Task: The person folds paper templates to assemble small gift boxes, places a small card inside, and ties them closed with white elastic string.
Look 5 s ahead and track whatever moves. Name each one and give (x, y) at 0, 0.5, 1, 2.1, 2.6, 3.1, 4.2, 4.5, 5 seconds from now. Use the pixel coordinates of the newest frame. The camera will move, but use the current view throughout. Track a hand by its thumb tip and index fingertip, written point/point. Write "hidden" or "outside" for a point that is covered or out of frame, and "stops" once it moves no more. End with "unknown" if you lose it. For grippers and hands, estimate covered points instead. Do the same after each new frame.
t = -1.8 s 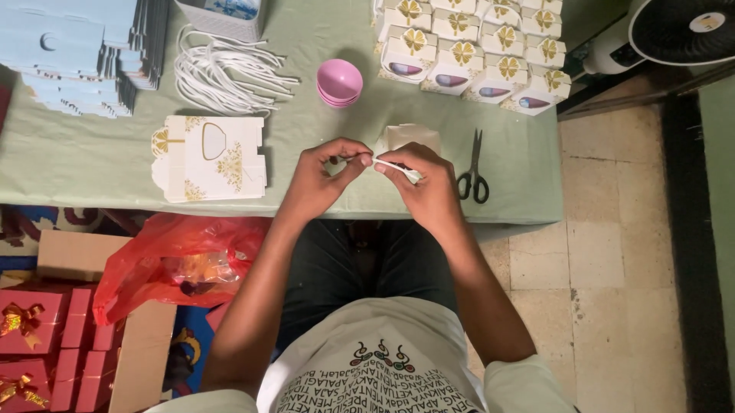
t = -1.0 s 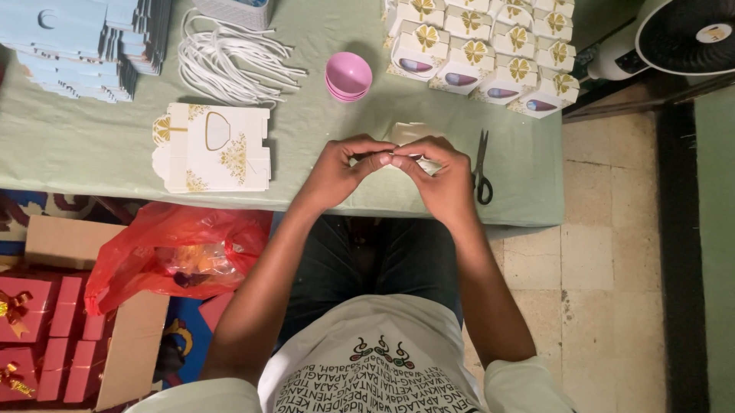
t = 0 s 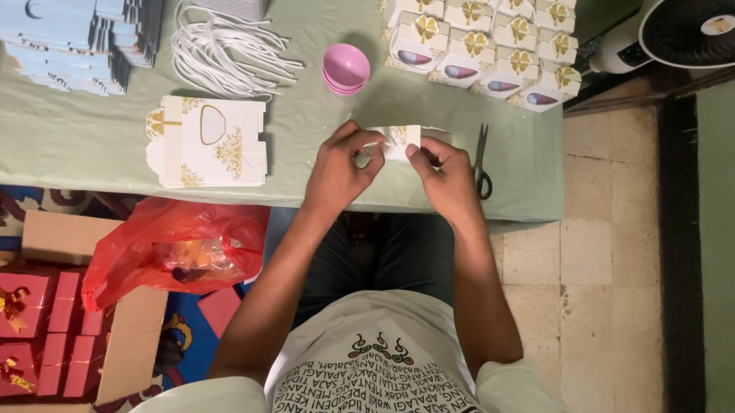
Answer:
white and gold paper gift box: (404, 142) (401, 145) (400, 148) (396, 152) (390, 146) (396, 157) (404, 157) (406, 154) (386, 127)
white string: (367, 145) (329, 144) (330, 147) (325, 150) (326, 156) (356, 152) (355, 159) (355, 156) (373, 125)
left hand: (379, 146)/(384, 142) (384, 150)/(392, 143) (387, 151)/(391, 145) (387, 158)/(395, 150) (389, 166)/(382, 146) (375, 153)/(369, 143) (385, 167)/(389, 174) (390, 172)/(389, 168) (394, 174)/(390, 166)
right hand: (414, 149)/(403, 148) (408, 150)/(396, 148) (413, 140)/(397, 147) (395, 155)/(391, 157) (387, 165)/(387, 158) (413, 158)/(410, 160) (400, 170)/(394, 165) (400, 176)/(399, 168) (405, 174)/(403, 166)

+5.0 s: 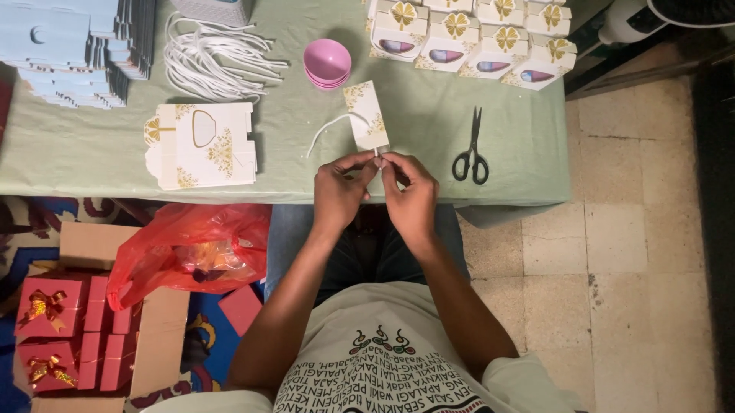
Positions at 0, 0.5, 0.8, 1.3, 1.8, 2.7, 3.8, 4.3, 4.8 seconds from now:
left hand: (376, 162)/(374, 154) (366, 163)/(367, 157) (363, 162)/(362, 158) (363, 169)/(359, 175) (360, 162)/(368, 157) (365, 161)/(364, 148) (377, 161)/(379, 158) (371, 160)/(375, 157) (347, 145)/(341, 122)
right hand: (387, 161)/(384, 153) (377, 163)/(371, 155) (371, 161)/(376, 155) (371, 161)/(373, 153) (372, 164)/(370, 154) (369, 164)/(368, 151) (388, 156)/(384, 157) (406, 152)/(399, 154) (402, 157)/(405, 137)

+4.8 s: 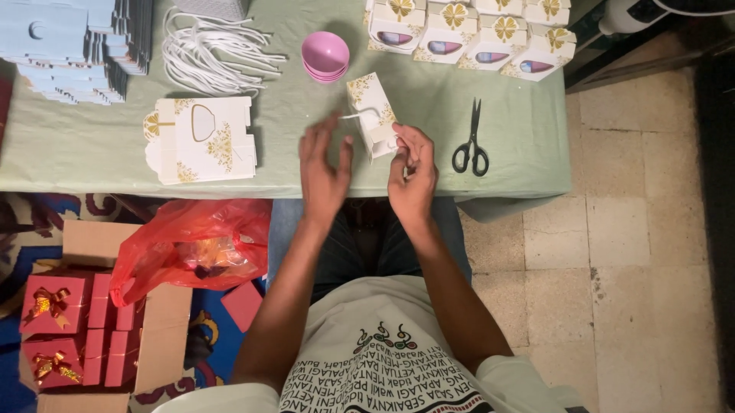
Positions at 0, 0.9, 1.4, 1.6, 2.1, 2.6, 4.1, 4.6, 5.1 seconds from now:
white and gold paper gift box: (373, 114) (389, 125) (365, 103) (365, 103) (365, 103) (365, 103) (355, 126) stops
white string: (359, 112) (359, 135) (350, 139) (351, 139) (345, 139) (342, 140) (374, 156) stops
left hand: (345, 137)/(339, 114) (362, 152)/(366, 161) (365, 146)/(376, 141) (367, 149)/(375, 143) (357, 149)/(366, 141) (355, 149)/(361, 140) (354, 148)/(353, 158) (355, 155)/(348, 166) (361, 159)/(360, 164)
right hand: (401, 149)/(404, 128) (423, 105)/(430, 83) (410, 159)/(403, 169) (395, 151)/(393, 146) (380, 154)/(392, 144) (366, 162)/(368, 153) (366, 151)/(365, 144) stops

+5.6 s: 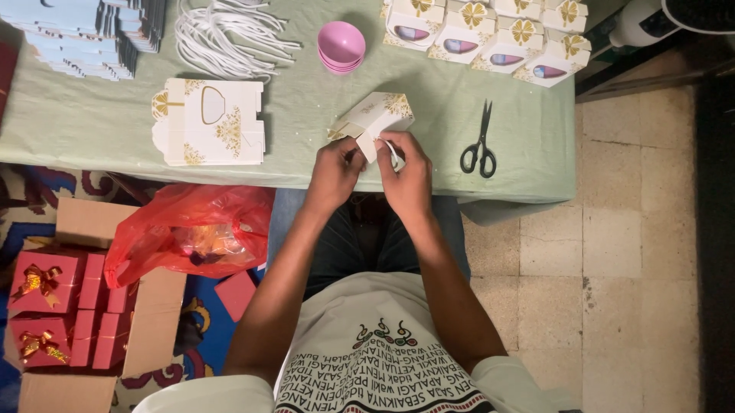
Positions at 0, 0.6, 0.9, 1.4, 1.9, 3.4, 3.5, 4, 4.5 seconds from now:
white and gold paper gift box: (372, 123) (370, 119) (370, 134) (377, 140) (373, 137) (366, 145) stops
white string: (394, 154) (395, 150) (392, 166) (380, 173) (375, 156) (371, 158) stops
left hand: (362, 153)/(371, 161) (373, 152)/(369, 147) (376, 155)/(374, 151) (376, 140)/(378, 139) (368, 130)/(372, 129) (368, 133)/(378, 129) (369, 133)/(379, 129) (360, 139)/(372, 137) (362, 143)/(366, 138)
right hand: (380, 143)/(381, 134) (377, 148)/(393, 134) (395, 138)/(398, 136) (388, 150)/(390, 141) (383, 148)/(383, 136) (382, 143)/(380, 140) (379, 144)/(379, 141) (377, 150)/(378, 140) (377, 150)/(371, 140)

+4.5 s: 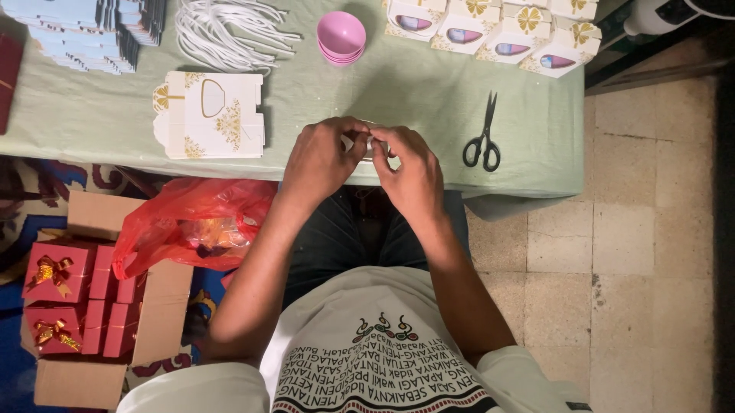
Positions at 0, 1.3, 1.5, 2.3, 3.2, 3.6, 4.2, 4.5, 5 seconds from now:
white string: (370, 156) (370, 154) (368, 153) (370, 149) (374, 149) (373, 146) (376, 138) (374, 144) (374, 149)
right hand: (377, 144)/(370, 134) (376, 143)/(372, 143) (373, 142)/(368, 137) (379, 138)/(377, 135) (379, 132)/(376, 134) (380, 133)/(375, 132) (384, 128)/(383, 126) (383, 132)/(376, 128) (381, 139)/(379, 136)

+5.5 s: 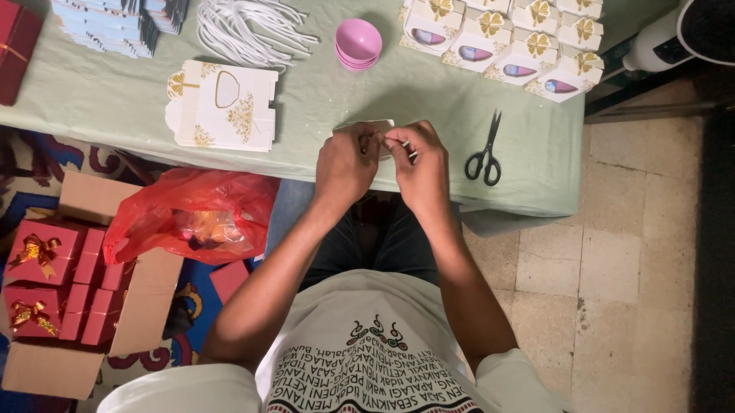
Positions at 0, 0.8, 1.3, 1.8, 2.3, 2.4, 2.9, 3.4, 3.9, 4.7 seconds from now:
left hand: (374, 137)/(378, 138) (377, 134)/(377, 132) (379, 131)/(374, 130) (379, 126)/(375, 127) (381, 131)/(380, 129) (380, 130)/(378, 127) (380, 127)/(379, 125) (382, 134)/(381, 129) (385, 137)/(388, 132) (388, 149)/(393, 138)

